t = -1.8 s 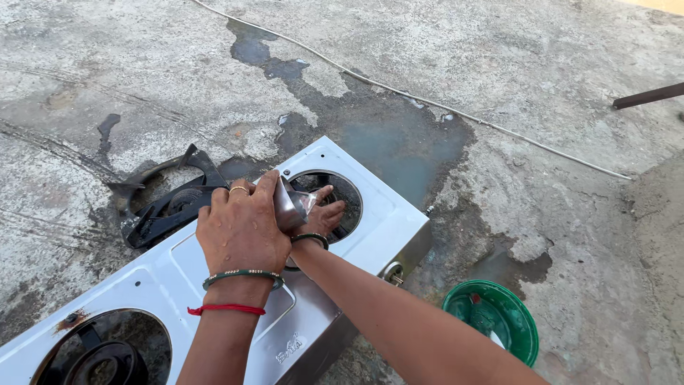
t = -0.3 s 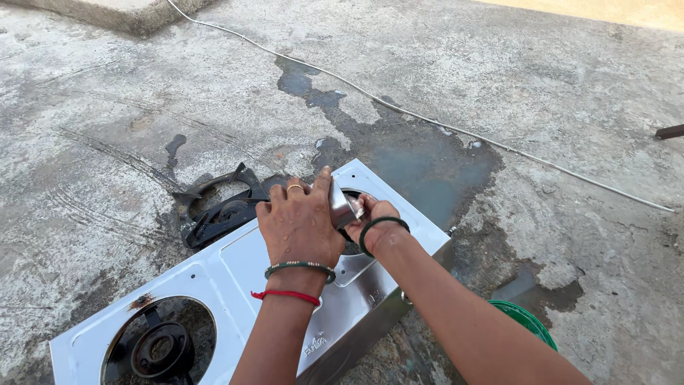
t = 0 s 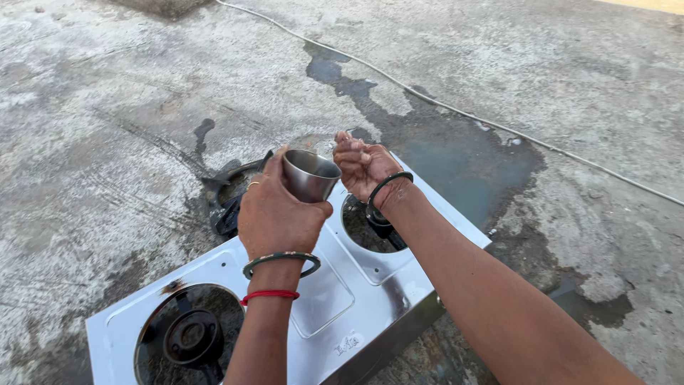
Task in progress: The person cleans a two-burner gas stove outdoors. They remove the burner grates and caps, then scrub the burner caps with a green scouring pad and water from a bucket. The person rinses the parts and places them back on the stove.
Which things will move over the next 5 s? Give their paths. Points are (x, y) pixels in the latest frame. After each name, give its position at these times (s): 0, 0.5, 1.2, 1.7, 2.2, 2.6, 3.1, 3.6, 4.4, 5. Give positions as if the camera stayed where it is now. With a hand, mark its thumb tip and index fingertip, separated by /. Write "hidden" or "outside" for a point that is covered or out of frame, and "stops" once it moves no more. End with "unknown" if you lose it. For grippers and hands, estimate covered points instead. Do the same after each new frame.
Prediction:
steel tumbler: (310, 176) (185, 250) (355, 237) (357, 301) (253, 382) outside (185, 354) (184, 341) outside outside
left hand: (326, 211)/(286, 152) (210, 286)/(163, 230) (363, 273)/(333, 202) (355, 332)/(346, 256) outside/(240, 315) outside outside/(154, 335) outside/(153, 313) outside outside
right hand: (348, 145)/(349, 139) (290, 272)/(296, 223) (363, 198)/(379, 164) (354, 313)/(338, 286) (291, 282)/(291, 288) outside (258, 239)/(251, 227) (259, 259)/(286, 214) outside outside

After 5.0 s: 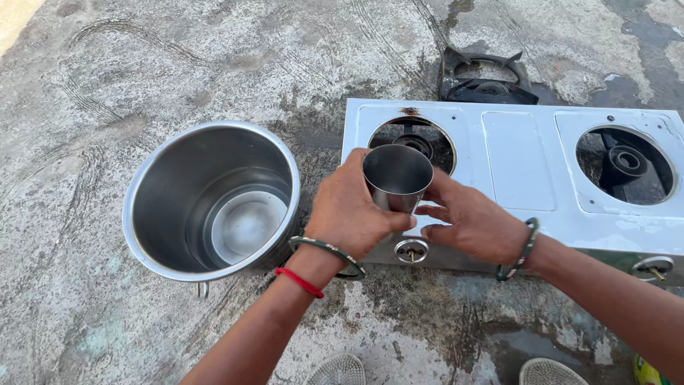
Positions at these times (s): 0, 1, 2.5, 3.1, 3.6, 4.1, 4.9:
steel tumbler: (397, 179) (451, 233) (389, 192) (505, 182) (492, 129) (235, 173) (230, 192)
left hand: (413, 221)/(380, 164) (399, 239)/(414, 243) (361, 195)/(333, 198) (469, 202)/(471, 204) (472, 164)/(476, 137) (221, 174)/(217, 171) (253, 158)/(263, 159)
right hand: (420, 236)/(401, 175) (474, 269)/(434, 195) (404, 220)/(372, 154) (540, 203)/(485, 132) (466, 178)/(505, 82) (282, 188)/(277, 112) (347, 242)/(342, 215)

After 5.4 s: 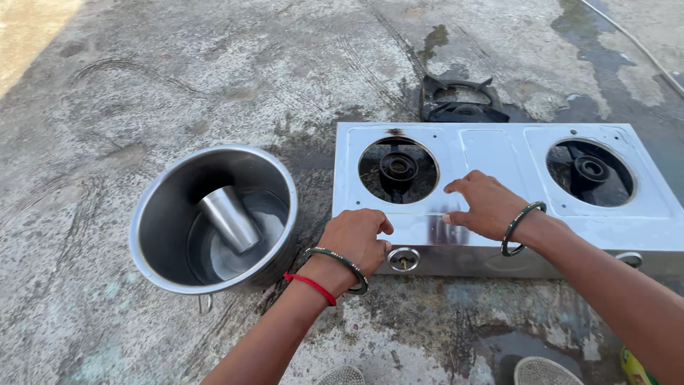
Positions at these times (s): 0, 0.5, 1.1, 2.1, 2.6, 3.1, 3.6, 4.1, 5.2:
two-burner steel gas stove: (500, 192) (500, 192) (483, 197) (530, 126) (529, 131) (520, 137) (482, 169) (464, 167) (461, 169)
left hand: (387, 247)/(383, 234) (410, 273)/(400, 192) (416, 279)/(406, 197) (397, 208)/(423, 152) (395, 210)/(423, 152) (393, 224)/(419, 159) (389, 253)/(400, 172) (385, 236)/(404, 153) (390, 232)/(403, 152)
right hand: (448, 219)/(451, 191) (538, 204)/(549, 194) (519, 192)/(541, 205) (606, 158)/(640, 152) (609, 159)/(637, 156) (597, 160)/(628, 156) (534, 170)/(558, 175) (513, 164)/(539, 183) (505, 164)/(528, 180)

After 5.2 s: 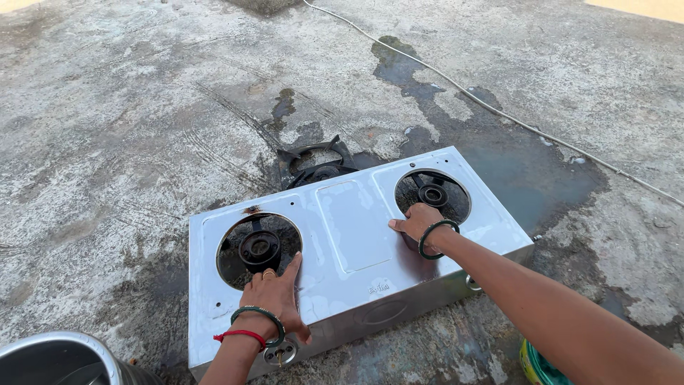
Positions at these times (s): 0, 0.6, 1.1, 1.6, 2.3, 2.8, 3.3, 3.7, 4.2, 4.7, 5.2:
black square burner grate: (314, 160) (314, 160) (314, 160) (315, 166) (314, 168) (317, 169) (313, 155) (306, 95) (318, 105) (352, 320) outside
black square burner grate: (321, 175) (321, 175) (325, 175) (326, 184) (326, 191) (330, 193) (326, 186) (321, 147) (330, 166) outside outside
round black burner cap: hidden (321, 164) (321, 164) (321, 164) (315, 171) (320, 176) (319, 169) (317, 118) (332, 133) (386, 359) outside
left hand: (305, 348)/(295, 253) (306, 330)/(297, 253) (310, 195)/(298, 181) (304, 197)/(289, 203) (312, 196)/(292, 207) (311, 195)/(293, 210) (305, 189)/(288, 201) (293, 136)/(262, 138) (299, 140)/(272, 145) outside/(285, 369) outside
right hand: (392, 225)/(415, 233) (394, 221)/(412, 220) (343, 169)/(350, 164) (331, 176)/(358, 150) (328, 191)/(331, 174) (330, 192)/(340, 180) (327, 185)/(339, 173) (325, 132)/(334, 120) (336, 143)/(347, 131) (395, 364)/(396, 324) outside

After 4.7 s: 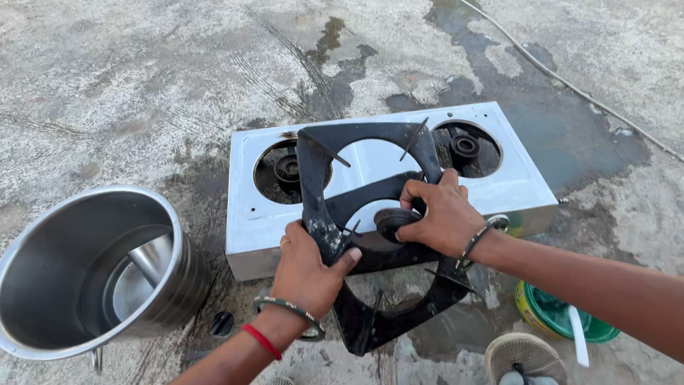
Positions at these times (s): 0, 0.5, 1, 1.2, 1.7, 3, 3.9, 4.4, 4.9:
two-burner steel gas stove: (379, 187) (379, 187) (379, 187) (379, 187) (379, 187) (379, 187) (379, 163) (381, 173) (399, 234)
black square burner grate: (371, 190) (381, 259) (379, 283) (380, 284) (382, 285) (393, 308) stops
black square burner grate: (395, 267) (397, 323) (394, 340) (394, 337) (397, 340) (406, 363) stops
round black burner cap: (397, 225) (407, 285) (402, 305) (401, 305) (401, 305) (407, 318) stops
left hand: (357, 253)/(307, 230) (363, 321)/(315, 287) (367, 349)/(317, 311) (366, 348)/(321, 315) (365, 354)/(321, 319) (309, 188)/(298, 177) (331, 194)/(311, 172) (328, 198)/(305, 181) (352, 320)/(341, 298)
right hand: (402, 238)/(407, 208) (406, 300)/(416, 271) (408, 324)/(413, 298) (406, 321)/(411, 298) (401, 324)/(411, 300) (426, 166)/(431, 153) (406, 154)/(428, 154) (410, 154)/(429, 154) (420, 327)/(418, 303)

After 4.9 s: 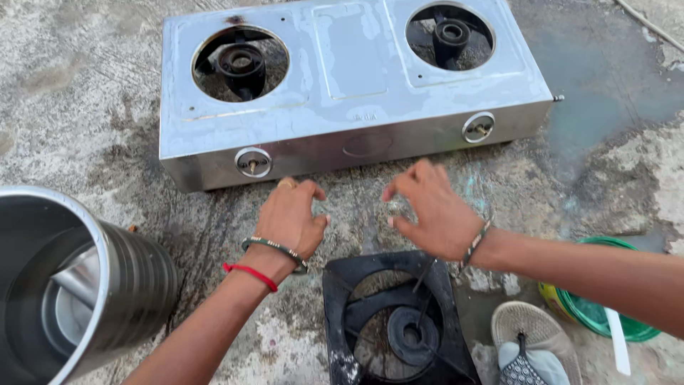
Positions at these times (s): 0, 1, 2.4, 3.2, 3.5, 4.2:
black square burner grate: (393, 319) (390, 306) (359, 229) (368, 241) (371, 235) (371, 235)
round black burner cap: (413, 335) (396, 323) (388, 223) (420, 227) (424, 227) (437, 227)
left hand: (326, 218)/(316, 197) (366, 329)/(318, 294) (333, 234)/(315, 217) (312, 242)/(284, 236) (265, 279)/(256, 266) (250, 280)/(247, 257)
right hand: (396, 222)/(394, 199) (407, 363)/(382, 318) (405, 218)/(394, 198) (438, 220)/(430, 203) (376, 236)/(353, 217) (320, 279)/(298, 257)

